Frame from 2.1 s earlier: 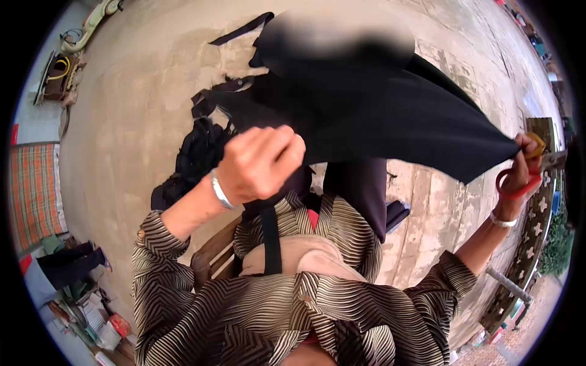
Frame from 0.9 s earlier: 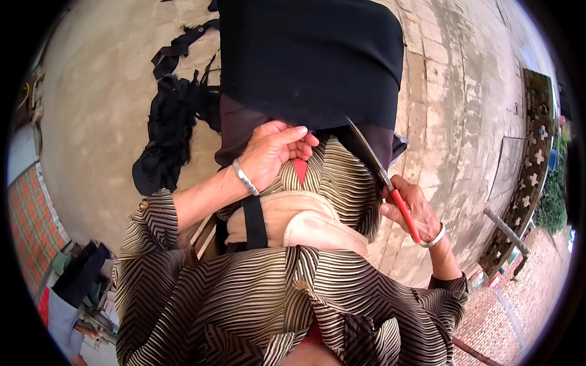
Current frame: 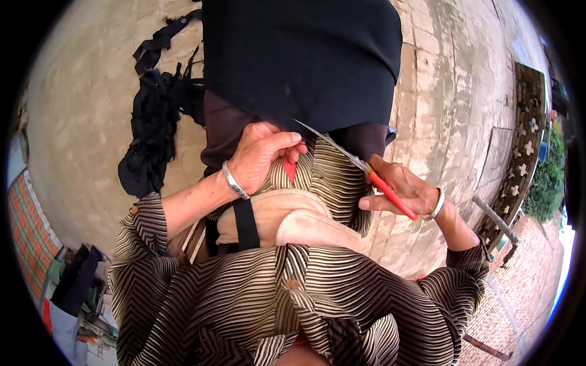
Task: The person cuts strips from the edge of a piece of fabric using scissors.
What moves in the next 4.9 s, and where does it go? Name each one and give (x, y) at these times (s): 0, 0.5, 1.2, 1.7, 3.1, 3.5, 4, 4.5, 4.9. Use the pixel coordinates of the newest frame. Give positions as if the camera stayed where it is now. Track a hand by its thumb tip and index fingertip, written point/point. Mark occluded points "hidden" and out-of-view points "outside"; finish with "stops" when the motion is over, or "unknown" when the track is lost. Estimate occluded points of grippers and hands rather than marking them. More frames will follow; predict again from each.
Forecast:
scissors with red and yellow handles: (364, 168) (353, 163) (342, 160) (336, 158) (313, 140) (313, 139) (299, 130) (294, 125) (284, 121)
large black fabric piece: (302, 62) (296, 64) (289, 61) (288, 61) (286, 55) (282, 52) (278, 46) (279, 44) (273, 42)
left hand: (295, 136)/(300, 144) (294, 137)/(303, 140) (293, 139)/(300, 145) (295, 143)/(300, 151) (296, 152)/(304, 153) (295, 153)/(303, 154) (292, 159)/(297, 162) (292, 163)/(296, 163) (292, 165)/(292, 168)
right hand: (358, 208)/(382, 182) (345, 191)/(373, 177) (335, 190)/(363, 176) (329, 201)/(357, 176) (304, 183)/(336, 158) (300, 167)/(332, 158) (290, 165)/(323, 147) (284, 169)/(322, 147) (272, 141)/(313, 144)

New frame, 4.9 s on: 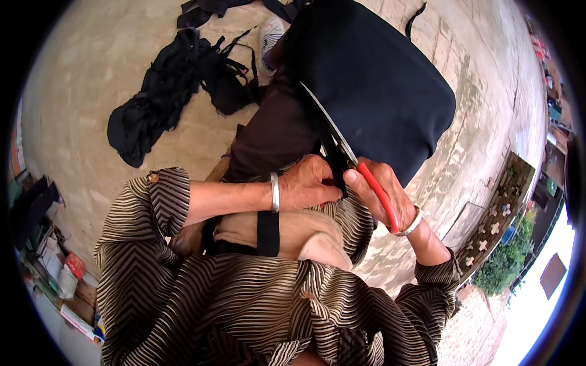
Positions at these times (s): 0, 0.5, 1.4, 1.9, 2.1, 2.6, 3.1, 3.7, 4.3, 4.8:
scissors with red and yellow handles: (353, 160) (373, 168) (370, 176) (368, 171) (368, 170) (364, 158) (360, 150) (360, 141) (353, 128) (348, 115)
large black fabric piece: (368, 87) (385, 84) (385, 90) (385, 93) (383, 93) (384, 87) (381, 84) (379, 83) (375, 78) (376, 77)
left hand: (336, 196)/(333, 197) (308, 147)/(311, 137) (348, 126)/(346, 133) (346, 136)/(345, 139) (345, 136)/(344, 139) (343, 135)/(341, 141) (342, 133)/(337, 141) (342, 143)/(336, 148) (339, 144)/(334, 151) (339, 143)/(329, 152)
right hand: (342, 174)/(365, 186) (370, 183)/(372, 198) (355, 202)/(374, 199) (357, 211)/(364, 196) (358, 193)/(374, 194) (352, 194)/(368, 189) (350, 179)/(367, 181) (351, 152)/(346, 165) (345, 137)/(350, 165) (332, 136)/(340, 140)

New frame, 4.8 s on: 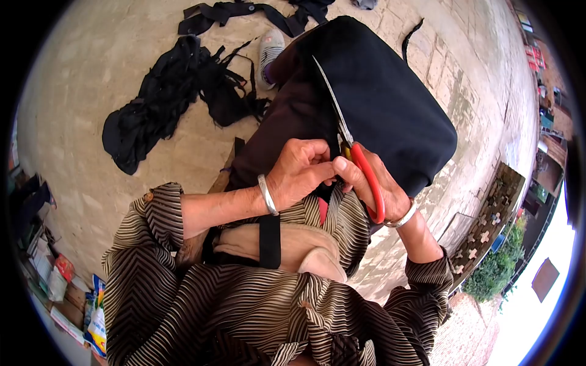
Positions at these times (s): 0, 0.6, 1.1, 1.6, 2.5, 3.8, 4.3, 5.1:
scissors with red and yellow handles: (349, 140) (347, 135) (344, 125) (345, 117) (346, 99) (347, 88) (326, 158) (402, 218)
large black fabric piece: (377, 104) (380, 104) (382, 102) (388, 103) (395, 105) (404, 107) (426, 140) (414, 152)
thin black fabric strip: hidden hidden hidden hidden hidden (321, 162) (195, 143) hidden
left hand: (339, 166)/(329, 174) (334, 170)/(332, 174) (334, 174)/(328, 178) (336, 180)/(325, 185) (335, 187)/(323, 191) (330, 206)/(318, 203) (183, 131)/(187, 132) (362, 52)/(341, 32)
right hand: (334, 161)/(340, 162) (335, 154)/(347, 170) (341, 132)/(347, 161) (335, 130)/(345, 154) (342, 108)/(350, 153) (339, 100)/(350, 143) (321, 216)/(339, 190) (394, 219)/(408, 213)

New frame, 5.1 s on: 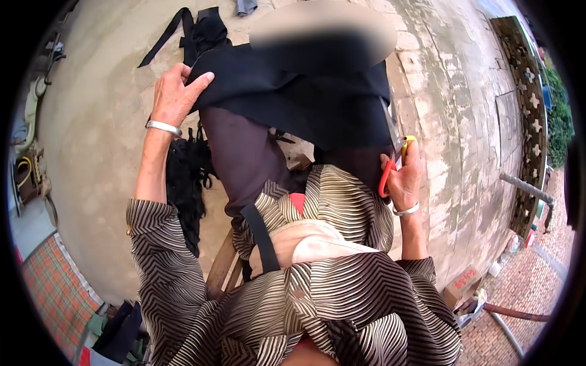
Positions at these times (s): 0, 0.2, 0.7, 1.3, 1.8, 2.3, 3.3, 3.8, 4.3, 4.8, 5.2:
scissors with red and yellow handles: (396, 150) (388, 134) (494, 19) (472, 37) (448, 41) (447, 54) (438, 105) (418, 129) (408, 137) (415, 102) (445, 73)
large black fabric piece: (302, 93) (300, 86) (301, 2) (308, 119) (308, 112) (309, 111) (293, 105) (293, 105) (300, 95) (313, 95) (317, 54)
left hand: (209, 75)/(190, 78) (206, 77)/(190, 74) (115, 9)/(119, 7) (273, 200)/(277, 195) (292, 202)/(277, 207) (294, 201)/(292, 208) (199, 130)/(197, 134) (204, 173)/(200, 167) (283, 162)/(300, 141) (286, 149)/(289, 138) (215, 37)/(229, 26)
right hand: (389, 158)/(396, 141) (389, 139)/(395, 125) (467, 16)/(470, 9) (452, 42)/(454, 36) (433, 48)/(434, 46) (434, 64)/(435, 62) (417, 109)/(422, 104) (397, 137)/(400, 136) (394, 140)/(393, 143) (393, 99)/(398, 106) (424, 64)/(431, 70)

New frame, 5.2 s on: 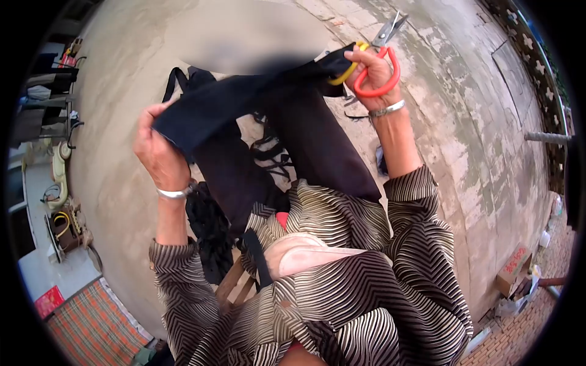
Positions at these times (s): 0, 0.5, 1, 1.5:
scissors with red and yellow handles: (375, 51) (426, 104) (359, 128) (359, 112)
large black fabric piece: (247, 93) (230, 174) (251, 150) (238, 158)
left hand: (162, 117)/(168, 107) (80, 252)/(85, 249) (162, 241)/(171, 236) (163, 240)/(168, 239)
right hand: (349, 54)/(360, 56) (365, 161)/(378, 138) (351, 134)/(353, 141) (343, 124)/(345, 124)

